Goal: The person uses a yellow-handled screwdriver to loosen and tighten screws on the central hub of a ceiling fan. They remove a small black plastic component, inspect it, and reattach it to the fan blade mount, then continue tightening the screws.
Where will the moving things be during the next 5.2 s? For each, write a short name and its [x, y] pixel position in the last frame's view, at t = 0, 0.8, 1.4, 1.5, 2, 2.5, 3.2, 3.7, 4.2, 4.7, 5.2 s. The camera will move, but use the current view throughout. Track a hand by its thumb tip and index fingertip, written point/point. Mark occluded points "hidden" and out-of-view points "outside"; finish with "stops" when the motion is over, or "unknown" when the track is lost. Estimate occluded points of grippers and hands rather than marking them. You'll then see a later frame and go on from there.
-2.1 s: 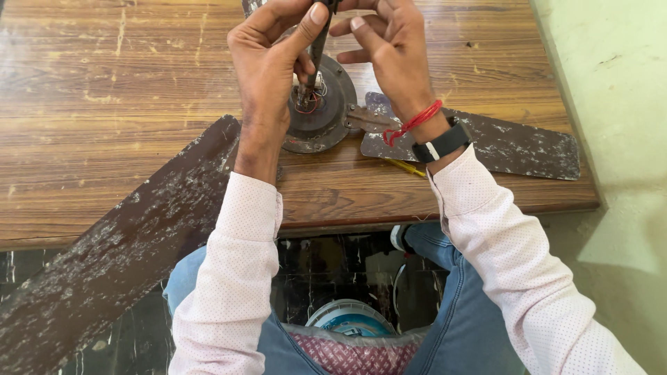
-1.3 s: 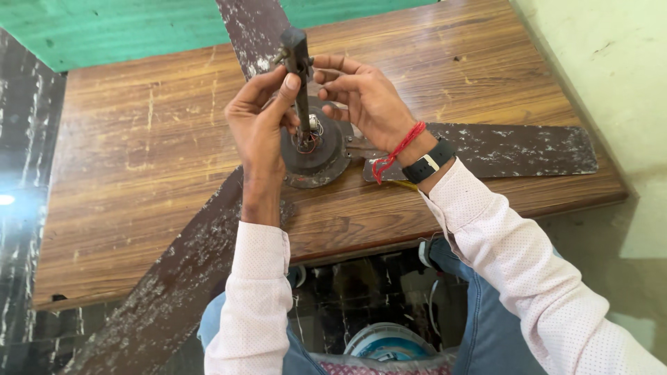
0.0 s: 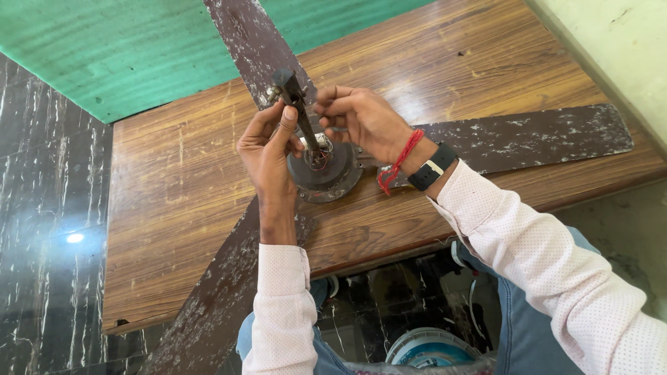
left hand: [291, 110]/[287, 100] [291, 111]/[286, 102] [294, 110]/[287, 100] [296, 112]/[288, 101] [296, 111]/[289, 105] [293, 113]/[287, 104] [294, 111]/[294, 108] [299, 112]/[296, 109] [292, 112]/[294, 109] [289, 109]/[294, 113] [296, 116]/[283, 107]
right hand: [328, 108]/[316, 103] [326, 110]/[312, 103] [313, 97]/[301, 82] [310, 99]/[302, 84] [312, 93]/[307, 85] [312, 98]/[307, 88] [313, 97]/[311, 92] [316, 101]/[312, 91] [311, 99]/[313, 92] [310, 96]/[307, 88] [311, 100]/[306, 90]

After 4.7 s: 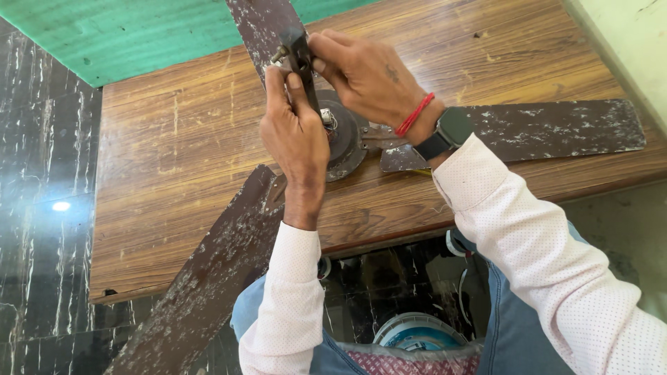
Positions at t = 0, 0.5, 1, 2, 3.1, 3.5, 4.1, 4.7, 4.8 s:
left hand: [291, 74]/[296, 79] [297, 82]/[284, 71] [293, 81]/[292, 81] [293, 83]/[290, 77] [295, 82]/[290, 78] [295, 81]/[290, 74] [295, 84]/[289, 77] [297, 83]/[292, 83] [301, 85]/[293, 84]
right hand: [315, 60]/[312, 51] [315, 65]/[310, 53] [313, 65]/[309, 51] [315, 67]/[306, 51] [313, 66]/[309, 52] [315, 62]/[309, 51] [315, 64]/[309, 54] [342, 78]/[331, 49] [359, 88]/[350, 74]

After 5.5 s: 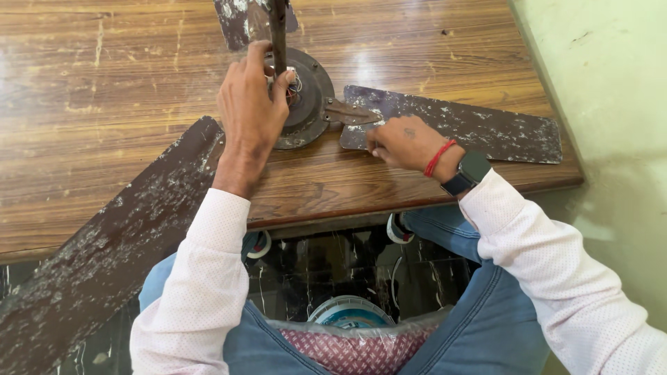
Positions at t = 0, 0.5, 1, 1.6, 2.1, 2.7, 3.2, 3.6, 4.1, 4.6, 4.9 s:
brown three-blade ceiling fan: [292, 98] [285, 97] [284, 87] [281, 85] [276, 92] [282, 93] stops
yellow-handled screwdriver: hidden hidden hidden [375, 134] [345, 137] [359, 84] [354, 100] [348, 102] [346, 101] [345, 99] [342, 86]
left hand: [289, 74]/[269, 48] [295, 91]/[271, 53] [299, 91]/[275, 46] [296, 101]/[266, 48] [306, 106]/[262, 49] [323, 110]/[261, 40] [330, 116]/[278, 59] [322, 122]/[269, 67] [320, 125]/[273, 66] [328, 123]/[273, 71] [330, 121]/[273, 72]
right hand: [376, 153]/[374, 148] [385, 177]/[394, 167] [387, 171]/[397, 141] [387, 145]/[394, 144] [360, 152]/[361, 134] [356, 89]/[358, 81] [351, 126]/[352, 99] [348, 129]/[347, 102] [346, 129]/[348, 104] [344, 128]/[348, 102] [348, 105]/[343, 85]

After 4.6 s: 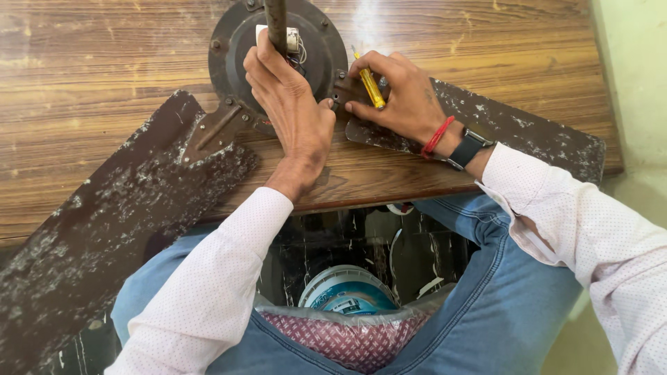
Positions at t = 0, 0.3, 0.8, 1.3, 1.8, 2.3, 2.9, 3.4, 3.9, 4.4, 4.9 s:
yellow-handled screwdriver: [369, 82] [378, 69] [376, 49] [366, 53] [361, 55] [358, 56] [353, 60] [348, 63] [346, 62] [347, 59] [342, 61]
left hand: [328, 98]/[264, 29] [330, 96]/[264, 30] [323, 95]/[260, 30] [318, 93]/[260, 29] [321, 92]/[263, 33] [320, 90]/[265, 33] [320, 90]/[266, 37] [315, 90]/[268, 38] [316, 91]/[265, 37] [315, 89]/[261, 37] [309, 90]/[262, 38]
right hand: [350, 107]/[357, 75] [359, 81]/[356, 55] [357, 63]/[361, 30] [350, 67]/[368, 33] [348, 62]/[364, 31] [347, 63]/[359, 34] [348, 60]/[355, 40] [348, 67]/[343, 48] [348, 65]/[338, 50] [347, 62]/[343, 44] [350, 61]/[351, 45]

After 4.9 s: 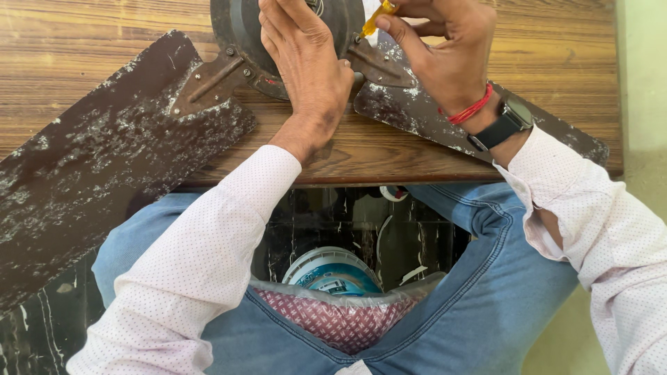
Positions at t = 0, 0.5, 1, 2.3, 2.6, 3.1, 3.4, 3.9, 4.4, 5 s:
right hand: [386, 19]/outside [391, 16]/outside [391, 13]/[392, 1] [399, 12]/outside [396, 15]/outside stops

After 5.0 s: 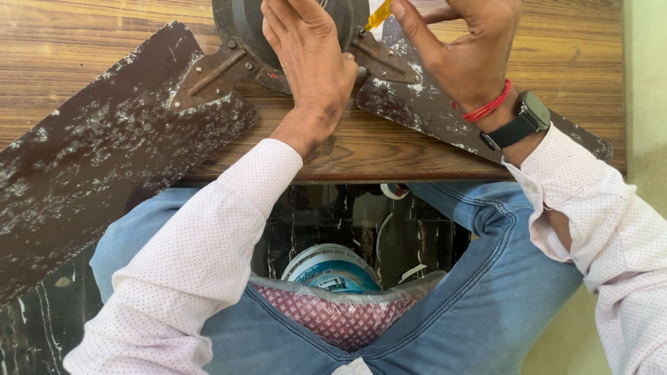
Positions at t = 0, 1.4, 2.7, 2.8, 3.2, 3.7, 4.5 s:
left hand: [338, 47]/outside [336, 47]/outside [340, 47]/outside [340, 47]/outside [339, 46]/outside [357, 60]/outside [364, 104]/[358, 74]

